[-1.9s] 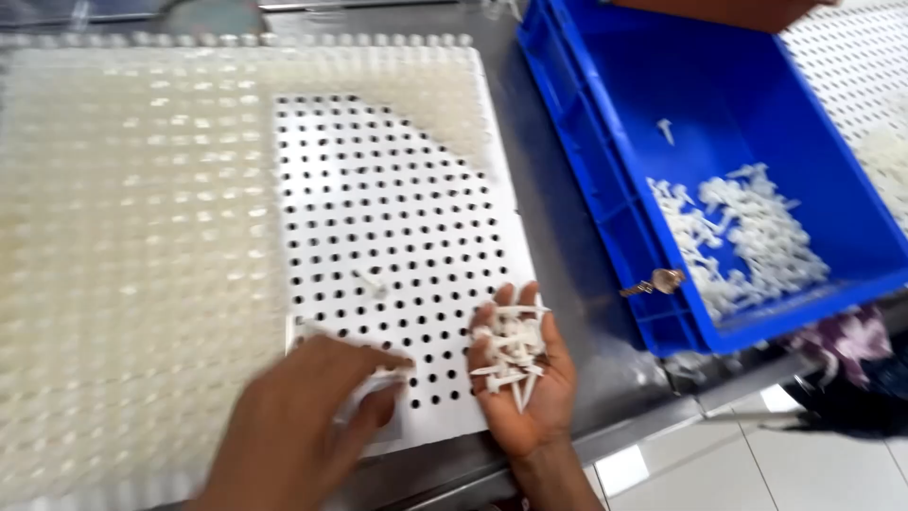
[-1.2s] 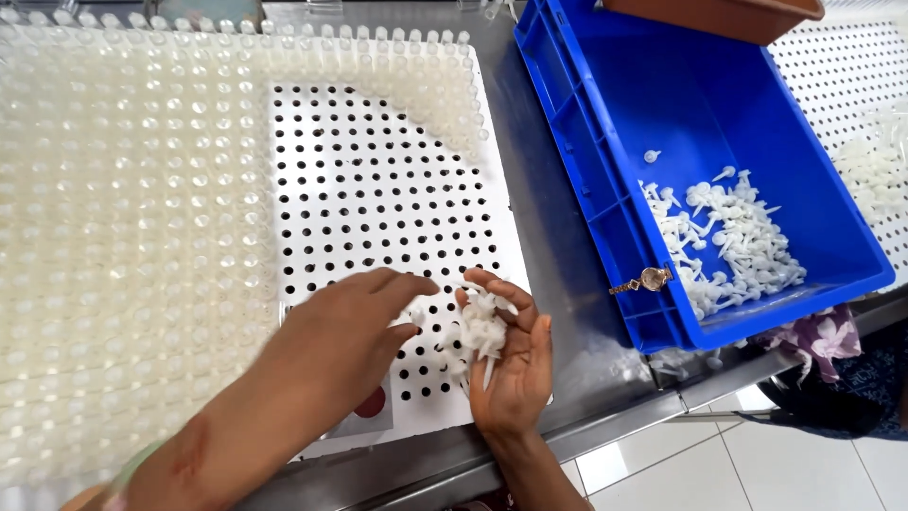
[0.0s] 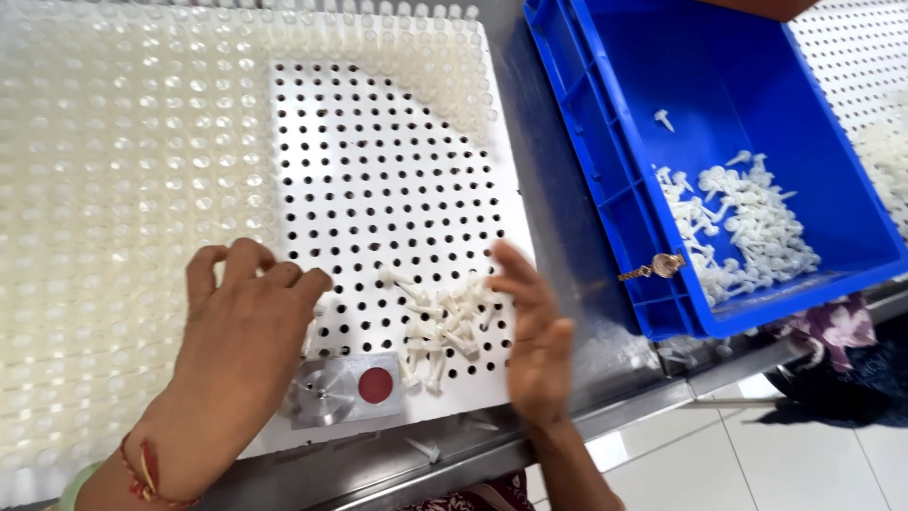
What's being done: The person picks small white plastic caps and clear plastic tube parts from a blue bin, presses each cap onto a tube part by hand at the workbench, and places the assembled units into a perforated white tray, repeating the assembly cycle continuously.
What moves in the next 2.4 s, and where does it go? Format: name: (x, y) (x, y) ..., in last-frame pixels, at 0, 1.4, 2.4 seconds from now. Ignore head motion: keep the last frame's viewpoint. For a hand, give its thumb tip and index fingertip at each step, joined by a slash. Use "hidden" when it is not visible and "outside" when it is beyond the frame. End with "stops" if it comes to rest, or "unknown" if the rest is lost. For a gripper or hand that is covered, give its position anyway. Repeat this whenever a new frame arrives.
handful of white plastic caps: hidden (797, 237) (500, 316)
left hand: (297, 317)/(324, 286) (340, 346)/(348, 322) (361, 359)/(372, 334)
right hand: (566, 322)/(491, 288) (832, 222)/(814, 208) (549, 301)/(527, 269)

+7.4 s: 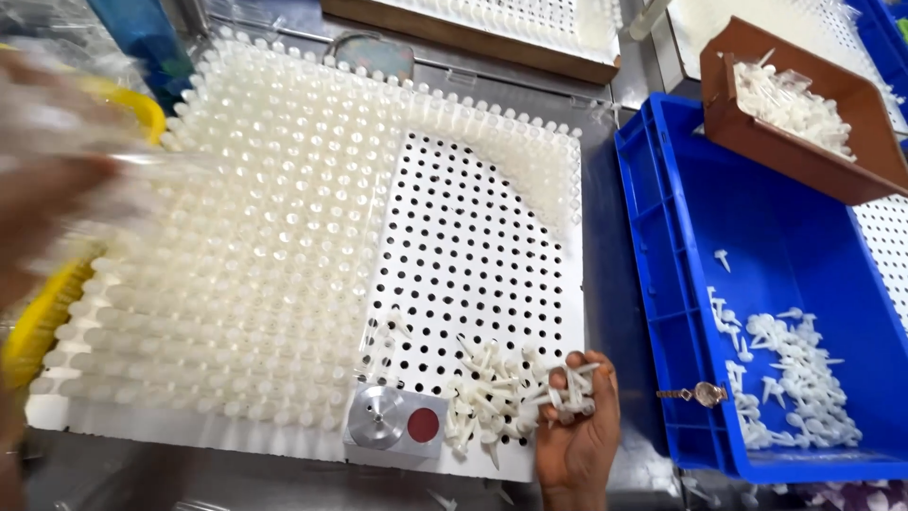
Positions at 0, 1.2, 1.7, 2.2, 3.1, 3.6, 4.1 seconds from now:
handful of white plastic caps: (567, 392) (551, 386) (562, 386) (558, 404) (546, 446) (542, 470) (515, 469)
white plastic cap: hidden hidden hidden hidden (550, 420) (510, 438) (476, 449)
right hand: (607, 370)/(591, 358) (554, 362)/(553, 350) (578, 361)/(570, 353) (589, 377)/(582, 359) (576, 408)/(554, 406) (530, 438)/(525, 438) (487, 450)/(486, 453)

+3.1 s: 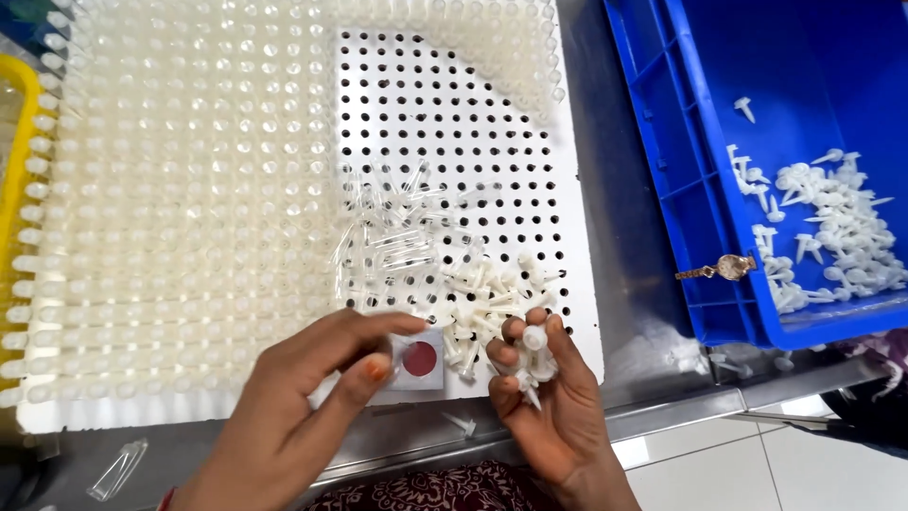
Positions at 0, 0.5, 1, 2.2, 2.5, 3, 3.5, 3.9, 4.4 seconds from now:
handful of white plastic caps: (532, 365) (533, 389) (507, 390) (530, 381) (533, 385) (518, 391) (509, 377) (536, 363) (516, 365)
clear plastic tube: hidden hidden hidden hidden (387, 356) (410, 370) (437, 352) hidden hidden
white plastic cap: (533, 338) (495, 362) (459, 379) hidden hidden hidden hidden hidden hidden
white plastic cap: hidden hidden hidden (523, 355) (512, 371) (461, 380) (468, 355) hidden hidden
left hand: (384, 365)/(408, 337) (424, 381)/(430, 357) (426, 398)/(417, 384) (477, 235)/(478, 220) (412, 379)/(418, 343) (417, 387)/(419, 359) (449, 319)/(426, 309) (390, 14)/outside (401, 19)/outside
right hand: (561, 320)/(537, 321) (515, 359)/(512, 358) (473, 377)/(475, 379) (545, 333)/(522, 319) (532, 353)/(519, 367) (476, 385)/(475, 377) (478, 368)/(482, 365) (545, 342)/(525, 326) (519, 359)/(511, 335)

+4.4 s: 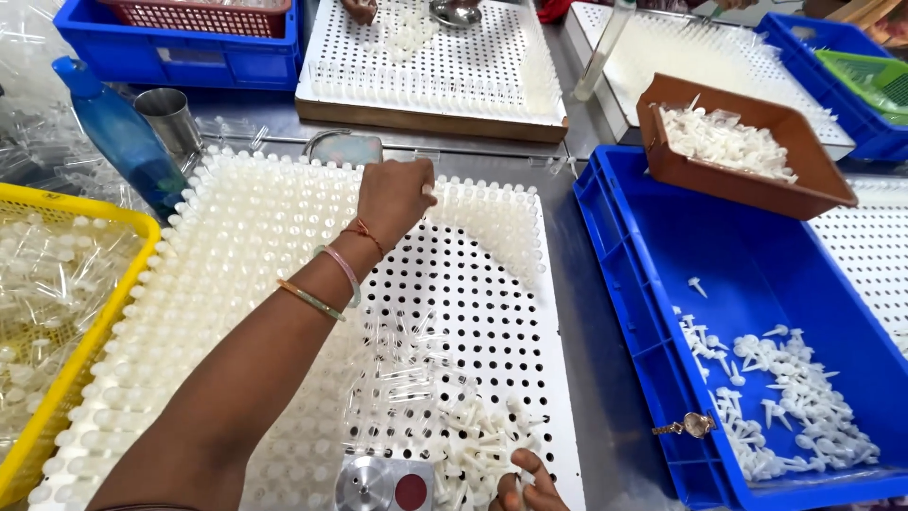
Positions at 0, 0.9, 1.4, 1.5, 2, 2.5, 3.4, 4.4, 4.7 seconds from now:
handful of white plastic caps: (522, 490) (516, 491) hidden hidden hidden hidden outside (597, 482) (587, 489)
clear plastic tube: hidden hidden hidden hidden (451, 444) (437, 478) (411, 470) (394, 500) (397, 499)
white plastic cap: hidden hidden hidden hidden hidden (467, 484) (495, 492) (595, 428) (791, 155)
left hand: (435, 199)/(427, 185) (461, 203)/(456, 188) (456, 209)/(461, 201) (459, 206)/(465, 196) (444, 468)/(458, 442) (446, 497)/(439, 478) (402, 477)/(407, 458) (403, 506)/(411, 490) (405, 502)/(405, 488)
right hand: (524, 483)/(517, 457) (527, 465)/(508, 452) (544, 460)/(528, 472) (548, 461)/(531, 475) (505, 464)/(490, 473) (489, 482)/(469, 507) (506, 483)/(482, 510) (601, 433)/(585, 448) (801, 165)/(767, 193)

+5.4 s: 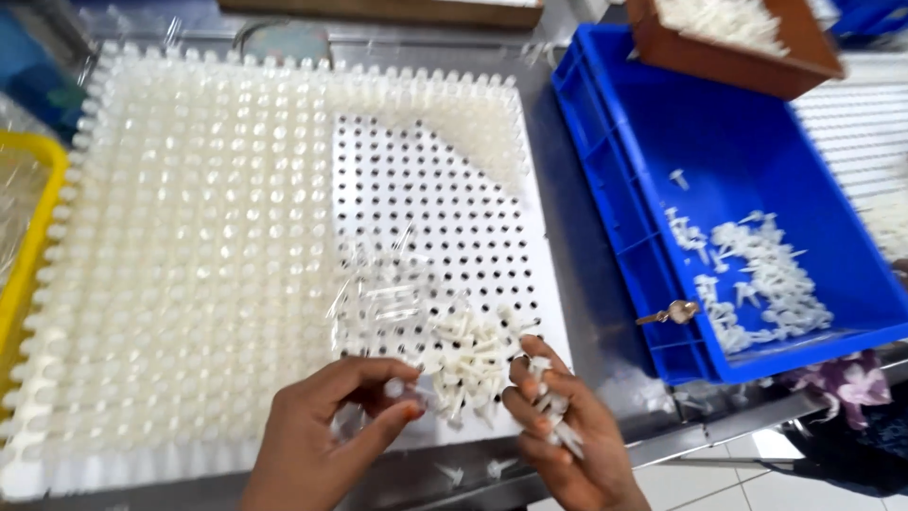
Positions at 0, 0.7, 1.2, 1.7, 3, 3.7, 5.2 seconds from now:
handful of white plastic caps: (553, 412) (511, 431) (510, 404) (529, 381) (514, 426) (507, 415) (517, 403)
clear plastic tube: (404, 390) (415, 393) (452, 402) hidden hidden hidden hidden
white plastic cap: hidden hidden hidden hidden (495, 393) (454, 403) hidden
left hand: (406, 409)/(404, 370) (420, 408)/(418, 384) (464, 405)/(446, 392) (428, 105)/(423, 84) (428, 410)/(432, 380) (422, 401)/(415, 382) (371, 113)/(367, 109)
right hand: (554, 373)/(531, 346) (492, 410)/(487, 410) (486, 399)/(485, 397) (540, 370)/(524, 346) (502, 401)/(486, 378) (467, 409)/(466, 401) (537, 383)/(517, 382)

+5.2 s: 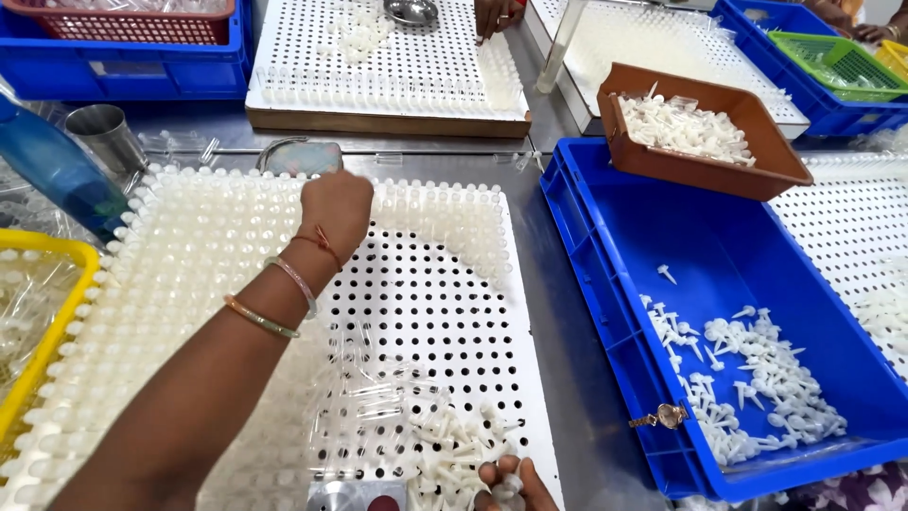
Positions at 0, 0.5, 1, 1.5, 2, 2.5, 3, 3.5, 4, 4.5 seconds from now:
handful of white plastic caps: (508, 490) outside (491, 508) (491, 492) (492, 479) (491, 491) outside outside outside outside
clear plastic tube: hidden (357, 388) (379, 486) (388, 502) hidden hidden hidden hidden hidden hidden
clear plastic tube: hidden hidden hidden hidden hidden hidden (403, 376) (376, 488) (374, 492) (412, 487)
white plastic cap: hidden (491, 496) (455, 491) (411, 500) hidden hidden hidden hidden hidden hidden
white plastic cap: hidden hidden hidden hidden hidden hidden hidden (471, 500) (423, 508) (435, 492)
left hand: (364, 212)/(360, 209) (371, 402)/(378, 386) (385, 499)/(389, 482) (388, 508)/(375, 487) (410, 211)/(401, 197) (382, 368)/(388, 355) (402, 402)/(412, 361) (380, 504)/(385, 469) outside/(377, 487) (410, 490)/(389, 474)
right hand: (528, 467)/(506, 465) (507, 471)/(497, 495) (466, 490)/(461, 483) (428, 505)/(430, 505) (498, 453)/(492, 437) (500, 464)/(480, 446) (505, 470)/(484, 460) (491, 477)/(474, 493) outside/(436, 506) (457, 503)/(445, 494)

